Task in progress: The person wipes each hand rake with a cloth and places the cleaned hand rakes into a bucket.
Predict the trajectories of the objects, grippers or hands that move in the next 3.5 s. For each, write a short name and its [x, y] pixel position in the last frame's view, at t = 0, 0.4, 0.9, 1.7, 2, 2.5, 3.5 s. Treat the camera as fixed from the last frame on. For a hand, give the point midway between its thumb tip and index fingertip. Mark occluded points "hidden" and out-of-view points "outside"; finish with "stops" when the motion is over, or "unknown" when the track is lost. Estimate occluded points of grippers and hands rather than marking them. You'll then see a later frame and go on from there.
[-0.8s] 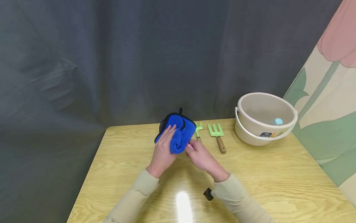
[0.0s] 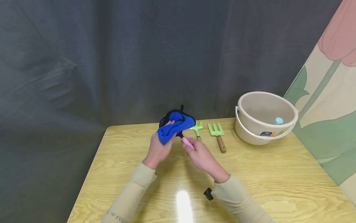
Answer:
blue cloth with black trim: [175, 125] [179, 131] [179, 126] [183, 130] [187, 133] [184, 128] [168, 126]
purple hand rake with pink handle: [182, 138] [186, 139] [184, 136] [187, 139] [181, 124] [186, 138] [188, 133]
left hand: [180, 128] [182, 134] [180, 130] [187, 135] [186, 136] [181, 129] [170, 128]
right hand: [187, 142] [188, 142] [189, 142] [189, 142] [191, 144] [190, 142] [194, 139]

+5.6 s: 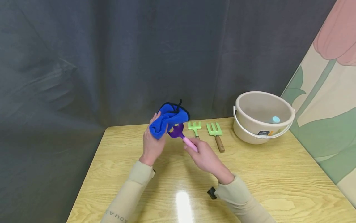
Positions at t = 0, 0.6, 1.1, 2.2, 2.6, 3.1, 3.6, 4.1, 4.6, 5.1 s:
blue cloth with black trim: [169, 119] [151, 119] [162, 117] [163, 122] [160, 124] [163, 124] [172, 132] [157, 122] [157, 123] [159, 121]
left hand: [168, 119] [153, 117] [165, 122] [163, 122] [158, 116] [159, 117] [167, 122] [153, 115] stops
right hand: [189, 143] [185, 149] [188, 144] [189, 148] [185, 152] [184, 150] [186, 145] [187, 151] stops

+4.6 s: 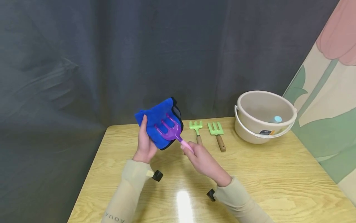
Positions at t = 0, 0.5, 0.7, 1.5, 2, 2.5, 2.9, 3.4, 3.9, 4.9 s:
blue cloth with black trim: [159, 122] [161, 120] [161, 120] [167, 125] [155, 120] [160, 119] [171, 128] [150, 114] [155, 113] [156, 116]
purple hand rake with pink handle: [179, 138] [180, 137] [180, 136] [181, 133] [180, 139] [180, 134] [181, 129] [179, 138] [180, 135] [180, 135]
left hand: [153, 113] [156, 114] [156, 115] [161, 117] [147, 111] [158, 115] [167, 120] [146, 110] [152, 112] [155, 115]
right hand: [188, 152] [188, 151] [187, 150] [189, 147] [189, 153] [188, 148] [188, 144] [188, 152] stops

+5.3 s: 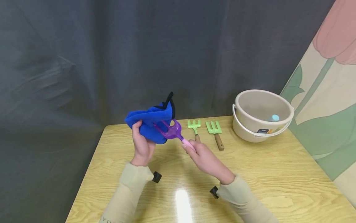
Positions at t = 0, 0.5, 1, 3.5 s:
blue cloth with black trim: [151, 121] [148, 124] [147, 125] [150, 128]
purple hand rake with pink handle: [180, 136] [202, 123] [227, 109] hidden
right hand: [190, 151] [209, 137] [234, 119] [266, 115]

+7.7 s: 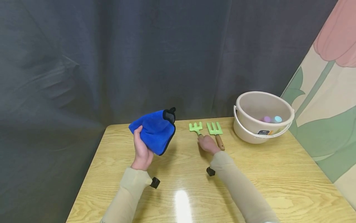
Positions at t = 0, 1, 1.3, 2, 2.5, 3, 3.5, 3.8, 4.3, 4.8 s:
blue cloth with black trim: [155, 130] [154, 129] [153, 127] [162, 124] [172, 123] [177, 128] [171, 125] [174, 126] stops
green hand rake with wooden handle: [199, 134] [198, 129] [197, 129] [183, 133] [186, 135] [190, 138] [180, 144] [186, 142] [189, 134] [191, 133]
left hand: [147, 124] [147, 124] [148, 122] [164, 120] [181, 128] [186, 132] [183, 127] [182, 131] [176, 134] [178, 134]
right hand: [204, 139] [204, 133] [203, 134] [190, 138] [191, 138] [191, 137] [185, 147] [187, 142] [194, 135] [194, 134]

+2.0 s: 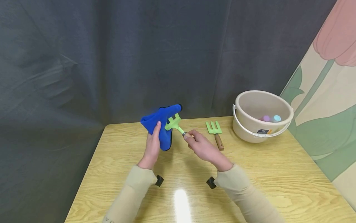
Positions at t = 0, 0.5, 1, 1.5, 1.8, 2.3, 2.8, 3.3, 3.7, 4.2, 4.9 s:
blue cloth with black trim: [161, 123] [171, 122] [177, 128] [170, 124] [173, 125] [174, 126] [174, 126] [170, 124] [173, 127] stops
green hand rake with wooden handle: [182, 132] [185, 134] [189, 137] [179, 144] [185, 142] [188, 134] [190, 133] [182, 141] [185, 140] [190, 133] [183, 142]
left hand: [163, 120] [181, 127] [186, 132] [182, 126] [181, 130] [175, 133] [177, 134] [175, 129] [180, 131] [178, 130] [179, 128]
right hand: [189, 138] [190, 137] [190, 137] [185, 146] [187, 142] [193, 134] [193, 134] [185, 144] [188, 140] [194, 134] [186, 146]

